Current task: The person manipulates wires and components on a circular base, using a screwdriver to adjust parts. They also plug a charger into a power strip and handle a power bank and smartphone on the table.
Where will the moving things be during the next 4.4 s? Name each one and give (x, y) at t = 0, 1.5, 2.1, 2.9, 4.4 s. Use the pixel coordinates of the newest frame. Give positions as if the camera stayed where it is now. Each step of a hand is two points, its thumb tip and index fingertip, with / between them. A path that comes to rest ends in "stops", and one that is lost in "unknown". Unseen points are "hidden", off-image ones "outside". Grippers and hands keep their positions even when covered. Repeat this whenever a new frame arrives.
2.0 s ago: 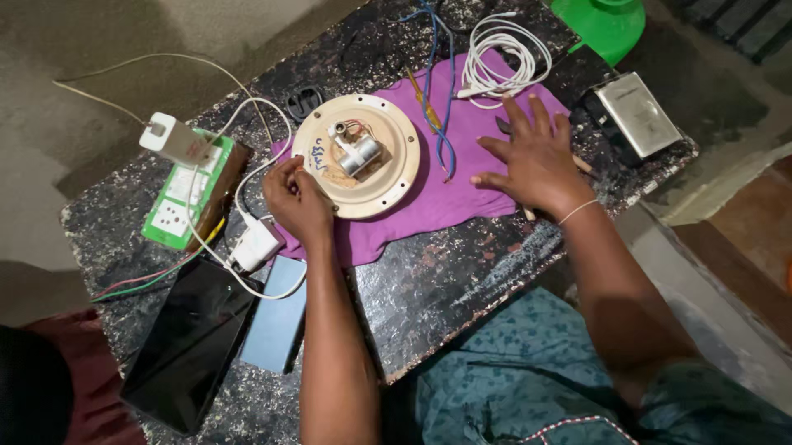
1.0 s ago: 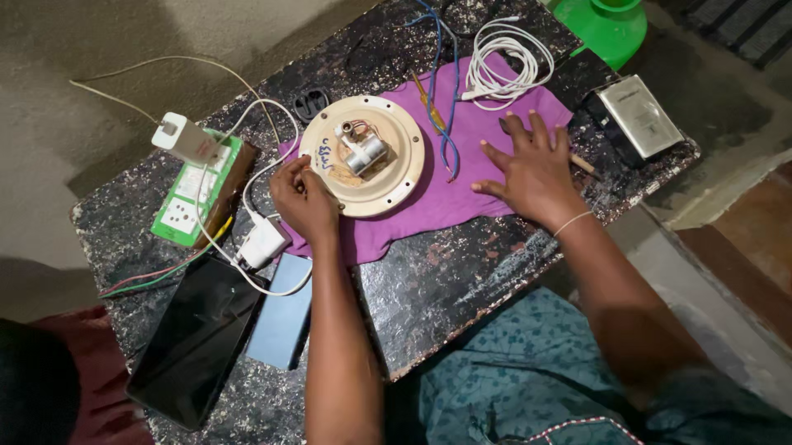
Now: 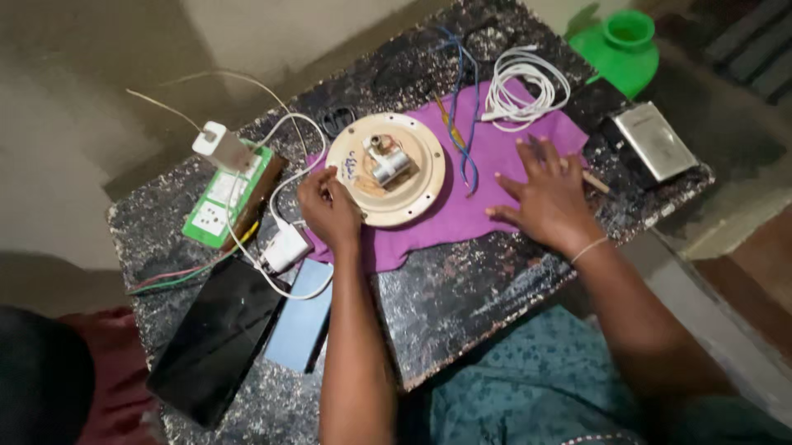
right hand: (491, 215)/(500, 178) (484, 206)/(501, 165) (489, 190)/(502, 159) (492, 198)/(506, 159) (479, 200)/(483, 198)

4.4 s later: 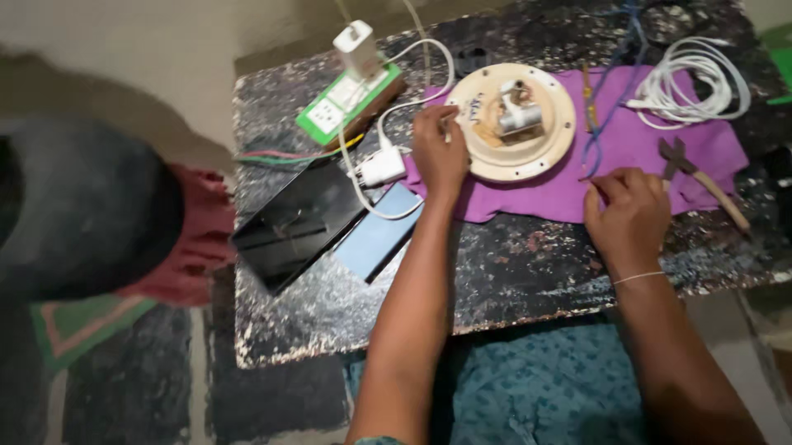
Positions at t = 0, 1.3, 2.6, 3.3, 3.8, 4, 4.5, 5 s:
white charger with cable: (381, 167) (367, 173) (291, 100) (293, 99) (293, 100) (292, 98) (295, 100) (299, 95)
left hand: (451, 123)/(453, 112) (329, 140)/(319, 134) (363, 145)/(361, 138) (362, 151)/(356, 149) (363, 150)/(358, 148) (364, 152)/(357, 153) (368, 154)/(359, 156) (365, 138)/(362, 137)
right hand: (593, 190)/(597, 189) (371, 187)/(365, 159) (306, 101)/(274, 86) (307, 99)/(273, 86) (307, 99)/(272, 88) (307, 99)/(272, 85) (312, 104)/(272, 88) (340, 86)/(302, 62)

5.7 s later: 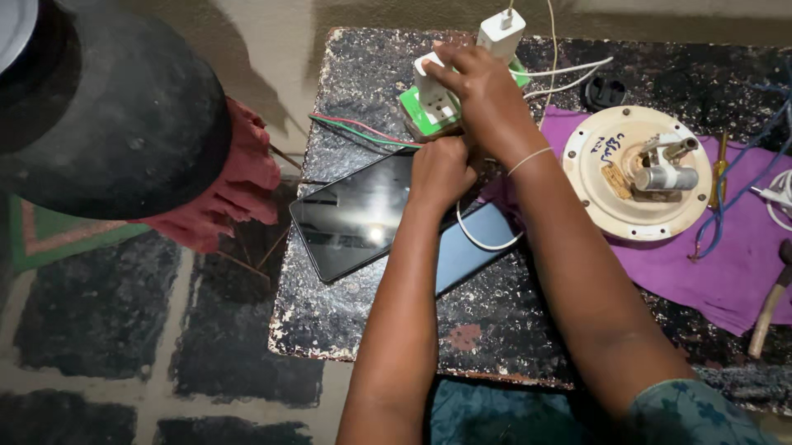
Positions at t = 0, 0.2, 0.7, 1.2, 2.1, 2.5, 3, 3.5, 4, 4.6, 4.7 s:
white charger with cable: (431, 79) (430, 80) (447, 81) (447, 81) (435, 82) (421, 79) (426, 82) (428, 82) (423, 85) (433, 85) (438, 81)
left hand: (474, 158)/(469, 152) (472, 160)/(466, 154) (466, 126)/(458, 134) (424, 122)/(420, 108) (432, 85)/(408, 46) (419, 88)/(401, 61) (425, 87)/(406, 61) (424, 89)/(409, 61) (421, 92)/(400, 67) (429, 86)/(407, 52) (426, 91)/(404, 56)
right hand: (459, 93)/(428, 68) (462, 99)/(427, 69) (545, 66)/(512, 36) (519, 196)/(514, 184) (497, 192)/(493, 166) stops

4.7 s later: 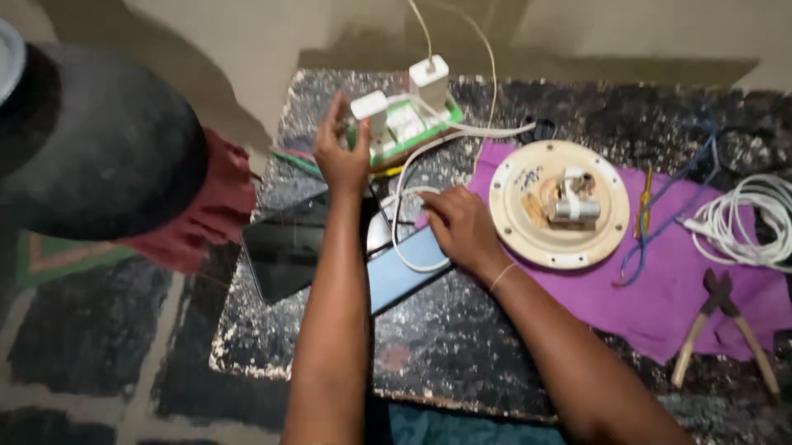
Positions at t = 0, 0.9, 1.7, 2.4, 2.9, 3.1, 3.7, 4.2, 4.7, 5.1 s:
blue power bank: (403, 268) (411, 265) (416, 276) (395, 298) (392, 298) (393, 297) (382, 301) (380, 300) (386, 304) (397, 303)
left hand: (365, 126)/(342, 96) (389, 230)/(388, 209) (440, 294)/(407, 231) (429, 309)/(398, 246) (417, 291)/(379, 242) (414, 289)/(374, 236) (380, 266)/(360, 250) (365, 260)/(360, 260) (378, 265)/(368, 260) (381, 270)/(371, 254)
right hand: (429, 216)/(423, 197) (471, 201)/(462, 185) (498, 201)/(496, 181) (472, 202)/(464, 186) (491, 192)/(475, 190) (445, 233)/(453, 211) (493, 224)/(487, 214) (477, 235)/(475, 228) (461, 238)/(460, 234) (470, 226)/(467, 229)

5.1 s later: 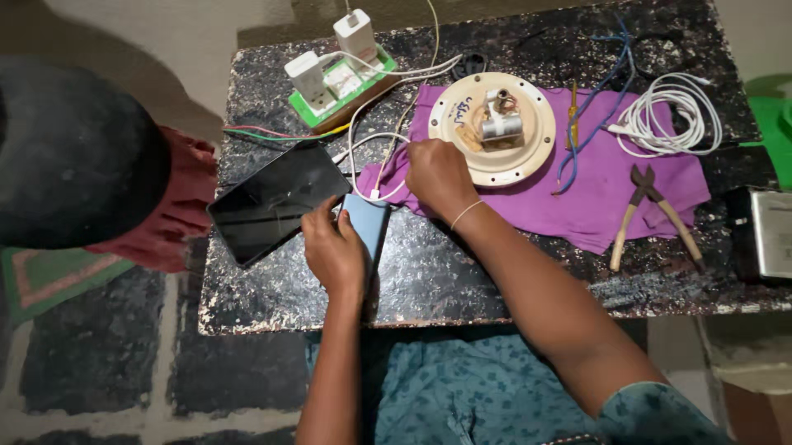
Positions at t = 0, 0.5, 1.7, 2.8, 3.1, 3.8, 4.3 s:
purple cloth: (559, 173) (557, 173) (581, 170) stops
left hand: (343, 214)/(332, 201) (381, 226)/(342, 204) (322, 223)/(316, 208) (460, 119)/(448, 100) (445, 116)/(435, 102) (497, 122)/(472, 90) (497, 122)/(472, 84)
right hand: (419, 159)/(418, 163) (413, 155)/(414, 157) (411, 155)/(411, 156) (571, 105)/(572, 89) (537, 103)/(549, 83) (572, 99)/(572, 97) (611, 84)/(606, 74)

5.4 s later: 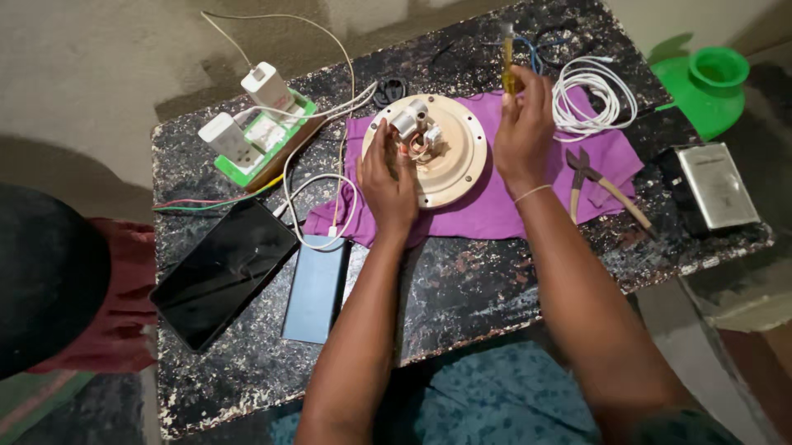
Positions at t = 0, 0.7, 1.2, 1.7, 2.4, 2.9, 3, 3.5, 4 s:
yellow screwdriver: (509, 64) (508, 91) (519, 86) (499, 94) (491, 97) (495, 95) (511, 89) (498, 89) (487, 90)
left hand: (403, 147)/(384, 121) (394, 157)/(374, 120) (373, 148)/(347, 128) (371, 146)/(349, 131) (374, 149)/(369, 135) (374, 147)/(368, 135) (371, 148)/(367, 136) (368, 146)/(369, 136) (367, 147)/(372, 141)
right hand: (509, 97)/(510, 76) (494, 94)/(503, 75) (518, 87)/(560, 53) (495, 96)/(515, 56) (487, 102)/(502, 64) (491, 100)/(507, 65) (505, 94)/(532, 60) (494, 96)/(516, 65) (484, 98)/(502, 65)

